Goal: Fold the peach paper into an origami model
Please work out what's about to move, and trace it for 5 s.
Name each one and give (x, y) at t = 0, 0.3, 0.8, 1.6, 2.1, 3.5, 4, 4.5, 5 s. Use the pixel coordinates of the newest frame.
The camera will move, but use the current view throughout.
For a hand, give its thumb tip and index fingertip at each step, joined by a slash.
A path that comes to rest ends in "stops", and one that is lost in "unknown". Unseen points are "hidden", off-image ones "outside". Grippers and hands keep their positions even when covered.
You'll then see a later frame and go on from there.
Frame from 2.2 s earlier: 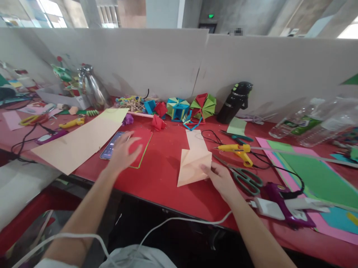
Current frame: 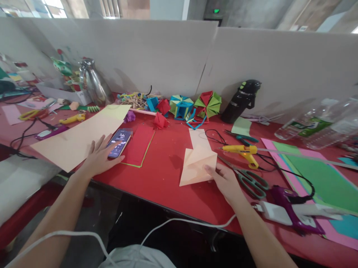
left hand: (122, 156)/(120, 141) (119, 154)/(118, 140) (108, 161)/(110, 153) (106, 160)/(109, 152) (105, 160)/(110, 152) (123, 137)/(130, 132) (116, 132)/(125, 127) (115, 130)/(123, 130) (109, 140)/(114, 132)

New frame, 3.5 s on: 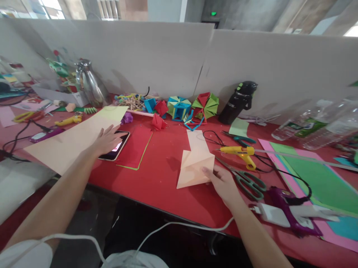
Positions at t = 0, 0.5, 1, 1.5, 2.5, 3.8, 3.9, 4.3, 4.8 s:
left hand: (120, 139)/(127, 134) (113, 134)/(122, 129) (111, 132)/(120, 132) (105, 142)/(111, 134) (111, 158)/(116, 148) (100, 152)/(103, 139) (101, 152)/(103, 139) (101, 152)/(103, 139) (102, 152)/(106, 140)

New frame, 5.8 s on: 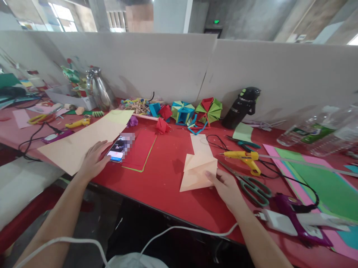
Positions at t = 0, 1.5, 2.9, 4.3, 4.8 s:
folded peach origami paper: (198, 172) (190, 155) (193, 152) (193, 156) (186, 170)
left hand: (109, 154)/(112, 143) (194, 150)/(191, 146) (191, 145)/(188, 147) (190, 151)/(190, 143) (193, 152)/(191, 153)
right hand: (204, 173)/(205, 176) (199, 148)/(201, 152) (208, 146)/(206, 152) (207, 149)/(206, 151) (198, 154)/(199, 156)

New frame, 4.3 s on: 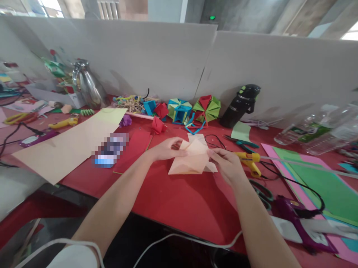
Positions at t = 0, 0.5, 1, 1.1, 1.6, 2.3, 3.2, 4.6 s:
folded peach origami paper: (191, 159) (184, 175) (191, 174) (192, 165) (193, 151) (196, 161) (195, 162) (195, 152)
left hand: (188, 153)/(188, 144) (191, 154)/(189, 155) (192, 165)/(188, 158) (191, 157)/(188, 150) (187, 149)/(187, 143) (188, 166)/(192, 147) (190, 167)/(194, 149) (188, 156)/(192, 140)
right hand: (206, 151)/(205, 153) (197, 158)/(197, 159) (201, 152)/(198, 152) (206, 148)/(200, 147) (204, 149)/(201, 145) (210, 149)/(211, 147) (208, 149)/(208, 149) (199, 153)/(196, 150)

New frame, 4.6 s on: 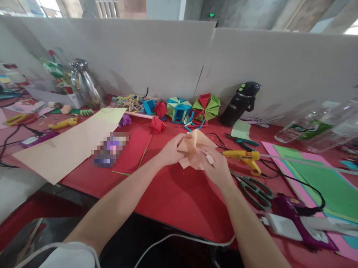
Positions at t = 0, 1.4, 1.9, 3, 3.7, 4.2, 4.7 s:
folded peach origami paper: (195, 150) (192, 159) (193, 157) (195, 154) (191, 161) (194, 160) (194, 154)
left hand: (188, 155)/(192, 139) (191, 145)/(193, 149) (191, 147)/(191, 144) (186, 146)/(190, 143) (189, 146)/(189, 150) (192, 144)/(192, 149) (190, 139)/(188, 145)
right hand: (198, 152)/(195, 149) (199, 153)/(200, 150) (206, 149)/(204, 150) (191, 160)/(195, 156) (200, 155)/(201, 160) (197, 161)/(199, 164) (190, 163)/(193, 164)

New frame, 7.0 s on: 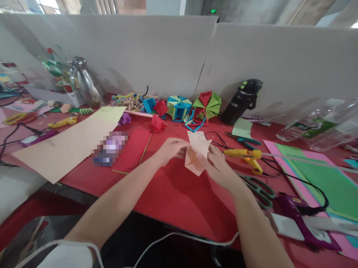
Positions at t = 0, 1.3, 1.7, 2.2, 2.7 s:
folded peach origami paper: (197, 155) (196, 141) (198, 147) (197, 158) (197, 155)
left hand: (190, 144)/(192, 148) (184, 135)/(181, 140) (181, 139)/(185, 132) (193, 150)/(182, 155) (196, 155)/(200, 155)

